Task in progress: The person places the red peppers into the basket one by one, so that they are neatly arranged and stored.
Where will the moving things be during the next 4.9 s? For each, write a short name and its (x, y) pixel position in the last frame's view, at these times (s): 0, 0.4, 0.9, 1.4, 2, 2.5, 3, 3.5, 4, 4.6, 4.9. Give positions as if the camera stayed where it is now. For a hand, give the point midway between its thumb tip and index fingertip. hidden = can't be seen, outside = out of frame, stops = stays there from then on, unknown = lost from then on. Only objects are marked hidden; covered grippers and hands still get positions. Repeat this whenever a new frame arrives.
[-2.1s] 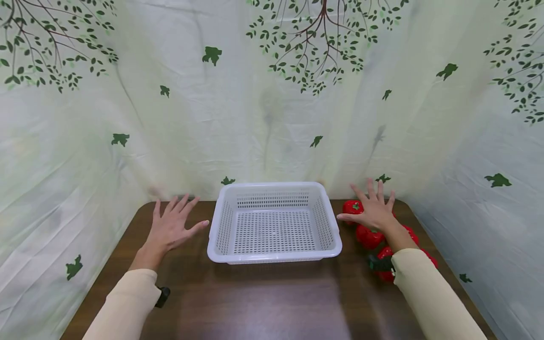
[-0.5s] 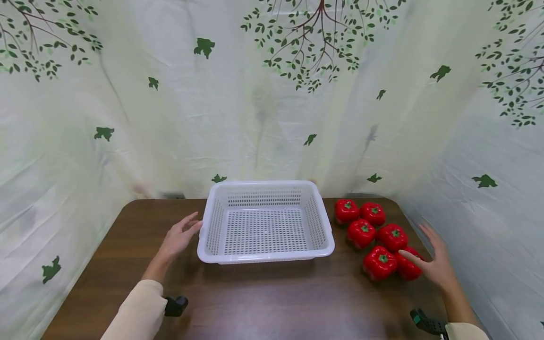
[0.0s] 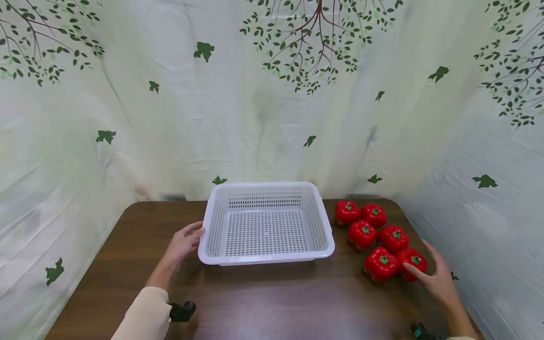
red bell pepper: (411, 263) (411, 263) (414, 262) (413, 262) (420, 260) (426, 247) (412, 232) (385, 218) (360, 208) (331, 199) (317, 198)
right hand: (407, 249) (406, 255) (405, 257) (404, 261) (415, 257) (427, 244) (412, 229) (383, 214) (358, 206) (332, 198) (317, 196)

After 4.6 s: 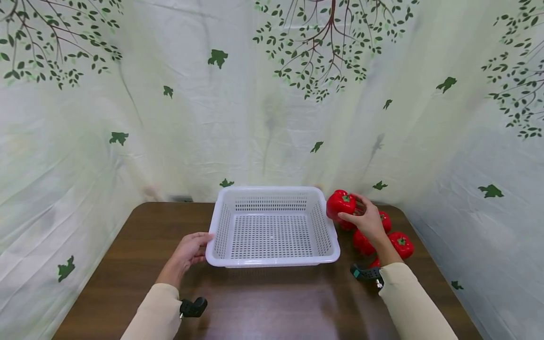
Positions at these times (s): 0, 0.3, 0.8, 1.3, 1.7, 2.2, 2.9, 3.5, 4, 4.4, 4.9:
red bell pepper: (341, 205) (327, 203) (305, 203) (286, 205) (271, 208) (256, 210) (245, 211) (239, 210) stops
right hand: (339, 203) (324, 201) (301, 199) (281, 202) (266, 204) (252, 207) (241, 208) (235, 208) (233, 208) (238, 205) (255, 204)

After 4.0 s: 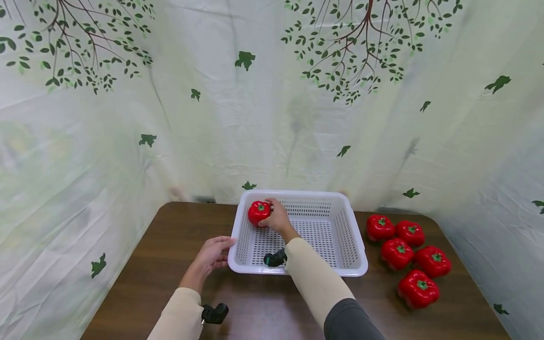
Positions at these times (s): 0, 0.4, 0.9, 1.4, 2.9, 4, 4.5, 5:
red bell pepper: (433, 262) (433, 262) (433, 262) (433, 262) (433, 262) (435, 260) (436, 260) (444, 256)
right hand: (255, 211) (261, 208) (277, 209) (300, 214) (418, 231) (428, 255) (431, 257) (441, 255)

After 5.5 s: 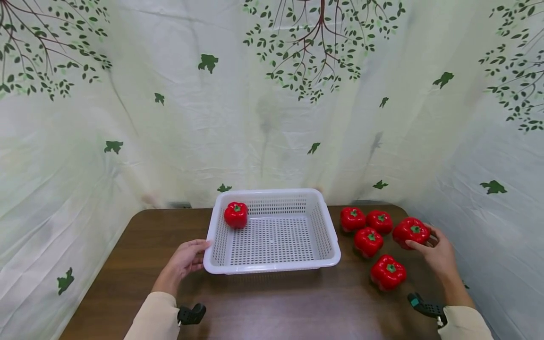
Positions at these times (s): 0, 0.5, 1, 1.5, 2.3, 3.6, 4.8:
red bell pepper: (411, 232) (402, 222) (383, 216) (361, 210) (326, 208) (297, 209) (271, 210)
right hand: (407, 231) (399, 220) (380, 215) (358, 209) (325, 205) (293, 205) (268, 206)

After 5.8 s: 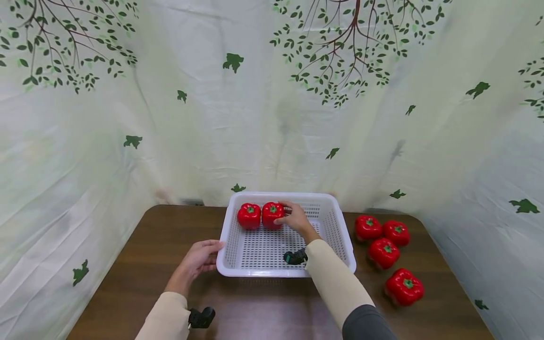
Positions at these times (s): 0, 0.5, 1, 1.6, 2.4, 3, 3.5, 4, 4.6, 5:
right hand: (268, 211) (271, 210) (288, 208) (309, 209) (349, 217) (375, 229) (382, 239) (380, 245) stops

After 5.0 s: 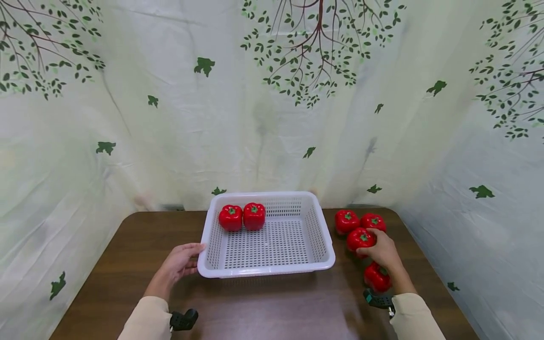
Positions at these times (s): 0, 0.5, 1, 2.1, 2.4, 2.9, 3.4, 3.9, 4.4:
red bell pepper: (360, 241) (363, 234) (356, 225) (317, 215) (306, 214) (293, 212) (282, 216) (277, 216) (277, 217)
right hand: (355, 239) (356, 231) (349, 222) (312, 212) (301, 211) (287, 210) (276, 213) (272, 214) (271, 214)

